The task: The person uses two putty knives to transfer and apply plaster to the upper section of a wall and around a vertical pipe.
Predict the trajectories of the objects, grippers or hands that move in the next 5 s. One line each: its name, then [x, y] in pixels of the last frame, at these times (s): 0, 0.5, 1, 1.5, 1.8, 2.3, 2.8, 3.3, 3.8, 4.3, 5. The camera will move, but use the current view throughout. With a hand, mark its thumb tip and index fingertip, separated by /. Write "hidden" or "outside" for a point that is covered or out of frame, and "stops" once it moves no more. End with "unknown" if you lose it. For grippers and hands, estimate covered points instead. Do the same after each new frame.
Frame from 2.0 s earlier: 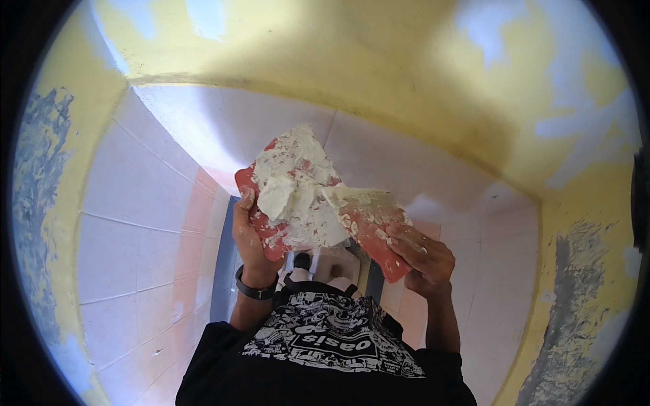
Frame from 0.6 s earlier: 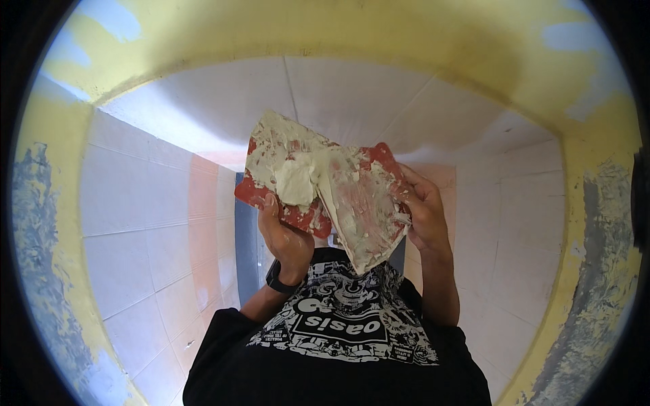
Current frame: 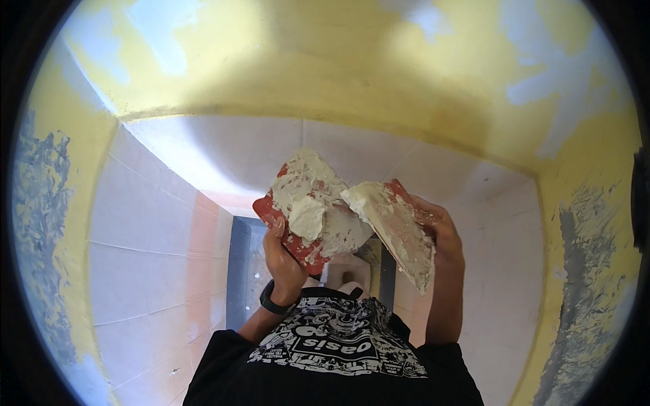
red putty knife with plaster mound: [310, 213] [316, 220] [330, 210] [316, 196] [299, 205] [295, 210] [284, 210] [283, 211] [280, 219] [286, 217] [282, 222]
red plaster-smeared putty knife: [394, 225] [384, 224] [442, 172] hidden hidden hidden hidden hidden hidden hidden hidden
left hand: [276, 222]/[289, 206] [291, 227]/[292, 212] [285, 211]/[304, 199] [280, 206]/[295, 194] [256, 215]/[279, 204] [256, 219]/[276, 208] [240, 220]/[260, 206] [252, 225]/[264, 210] [241, 233]/[253, 211] [248, 233]/[256, 218] [235, 245]/[247, 217]
right hand: [418, 214]/[402, 194] [406, 211]/[391, 189] [469, 188]/[457, 148] unknown

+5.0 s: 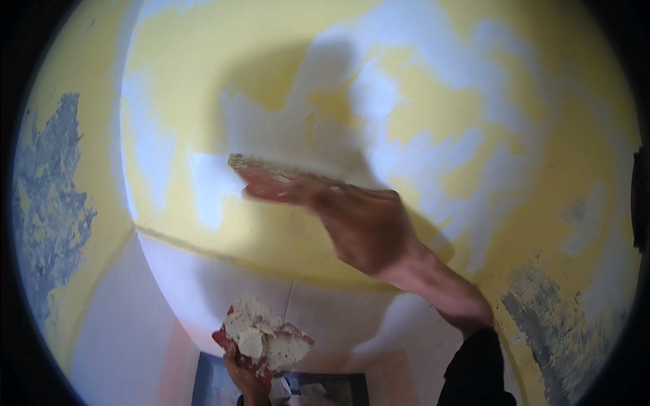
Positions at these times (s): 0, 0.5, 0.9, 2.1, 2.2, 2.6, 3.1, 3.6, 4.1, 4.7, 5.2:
red putty knife with plaster mound: [261, 337] [258, 336] [248, 347] [230, 356] [229, 357] [225, 353] [234, 353] [232, 352] [234, 352] [232, 352] [218, 342]
red plaster-smeared putty knife: [289, 181] [306, 331] [326, 307] [295, 323] [291, 283] [366, 94] [317, 80] [291, 64] [341, 82] [292, 135] [260, 346]
left hand: [224, 346]/[234, 331] [226, 346]/[237, 336] [215, 359]/[222, 345] [217, 379]/[217, 363] [216, 383]/[216, 365] [208, 378]/[211, 362] [210, 367]/[218, 351] [206, 372]/[219, 359] [204, 369]/[216, 355] [201, 367]/[215, 358] [185, 357]/[195, 344]
right hand: [327, 201]/[307, 184] [336, 334]/[338, 330] [343, 309]/[338, 297] [299, 302]/[282, 298] [308, 267]/[292, 256] [385, 115]/[396, 89] [322, 117]/[295, 91] [308, 92]/[276, 76] [354, 112]/[327, 83] [312, 167]/[278, 138] [300, 351]/[283, 343]

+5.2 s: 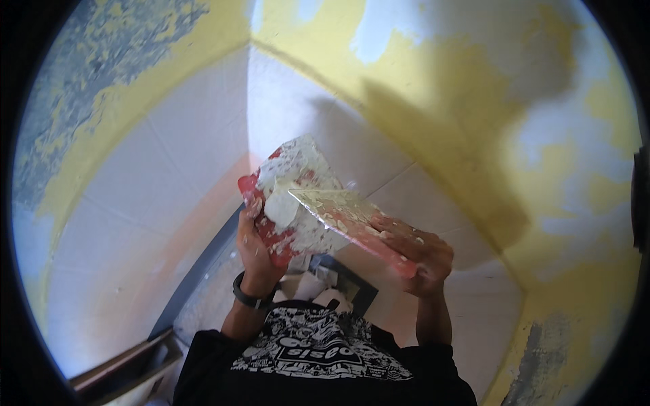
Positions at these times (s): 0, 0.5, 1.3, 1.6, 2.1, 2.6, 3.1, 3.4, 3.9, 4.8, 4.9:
red putty knife with plaster mound: [295, 198] [283, 211] [272, 204] [286, 208] [292, 211] [291, 211] [288, 211] [289, 208] [284, 211] [276, 209] [279, 209]
red plaster-smeared putty knife: [355, 223] [386, 198] [341, 234] [518, 108] hidden hidden hidden hidden hidden hidden hidden
left hand: [249, 205]/[265, 192] [232, 206]/[248, 197] [254, 214]/[256, 203] [259, 219]/[269, 203] [261, 219]/[276, 207] [258, 223]/[273, 208] [255, 226]/[271, 214] [253, 223]/[268, 209] [249, 229]/[264, 216] [237, 226]/[251, 211] [238, 224]/[252, 210]
right hand: [393, 246]/[388, 232] [416, 196]/[414, 176] [364, 218]/[350, 209] [538, 148]/[549, 119] unknown

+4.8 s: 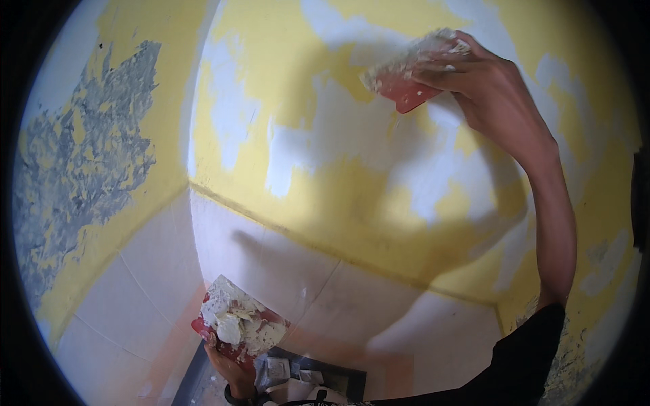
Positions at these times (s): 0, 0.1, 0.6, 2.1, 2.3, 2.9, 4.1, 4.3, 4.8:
red putty knife with plaster mound: [238, 320] [240, 320] [236, 317] [233, 331] [224, 325] [233, 329] [241, 334] stops
red plaster-smeared putty knife: [414, 70] [415, 66] [322, 48] [294, 318] [292, 328] [279, 334] [393, 118] [378, 121] [292, 146]
left hand: [208, 337]/[217, 324] [209, 336]/[218, 323] [206, 327]/[216, 312] [200, 324]/[214, 319] [195, 330]/[206, 321] [213, 338]/[226, 326] stops
right hand: [455, 90]/[423, 74] [453, 82]/[419, 63] [367, 55]/[350, 56] [309, 306]/[300, 299] [307, 313]/[300, 307] [294, 322]/[284, 316] [400, 174]/[384, 137] [404, 165]/[370, 129] [332, 162]/[312, 138]

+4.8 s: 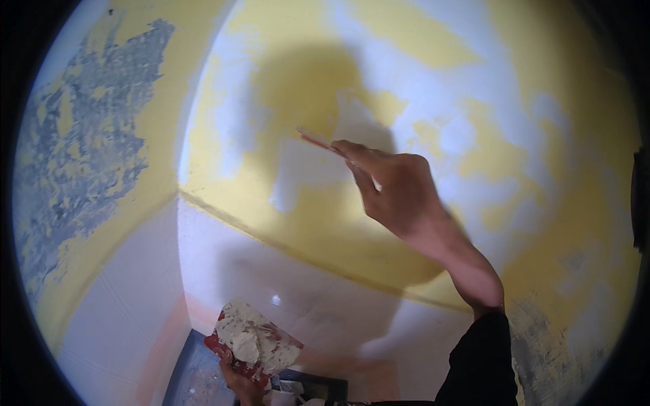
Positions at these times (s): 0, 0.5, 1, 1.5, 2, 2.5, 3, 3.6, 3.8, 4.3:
red plaster-smeared putty knife: [327, 145] [281, 3] [250, 28] [247, 19] [248, 43] [256, 114] [296, 310] [312, 274] [307, 287] [301, 304]
left hand: [223, 354]/[234, 341] [229, 354]/[236, 339] [234, 358]/[241, 342] [236, 365]/[240, 348] [236, 364]/[239, 346] [237, 371]/[240, 354] [226, 362]/[228, 340] [218, 357]/[223, 345] [217, 351]/[224, 345] [221, 355]/[231, 336]
right hand: [366, 160]/[349, 138] [316, 14]/[291, 2] [277, 41]/[263, 41] [280, 16]/[262, 16] [277, 47]/[260, 48] [283, 106]/[273, 106] [330, 307]/[316, 305] [328, 249]/[313, 239] [318, 259]/[302, 248] [310, 277]/[297, 272]

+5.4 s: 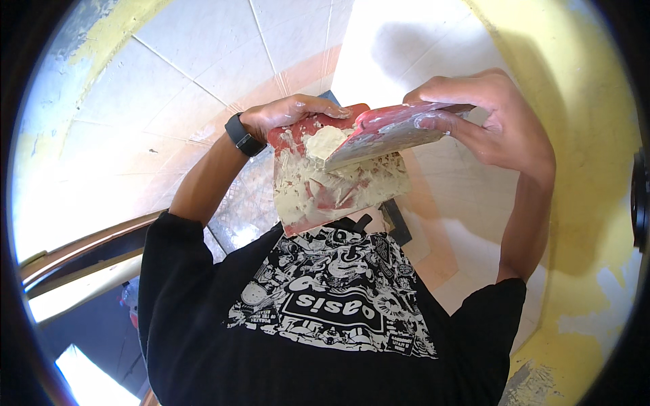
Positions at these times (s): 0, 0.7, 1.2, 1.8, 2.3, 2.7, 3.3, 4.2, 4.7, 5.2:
red putty knife with plaster mound: [331, 175] [329, 131] [347, 113] [350, 124] [352, 123] [351, 125] [348, 121] [307, 91] [330, 91] [348, 74]
red plaster-smeared putty knife: [394, 130] [413, 157] hidden hidden hidden hidden hidden [434, 62] [423, 18] [422, 24]
left hand: [341, 105]/[347, 123] [302, 85]/[318, 93] [297, 95]/[329, 91] [311, 105]/[336, 109] [309, 107]/[335, 110] [309, 106]/[336, 107] [302, 107]/[328, 108] [241, 116]/[257, 89] [264, 88]/[279, 75] [288, 101]/[304, 74]
right hand: [429, 120]/[416, 102] [444, 134]/[430, 122] unknown

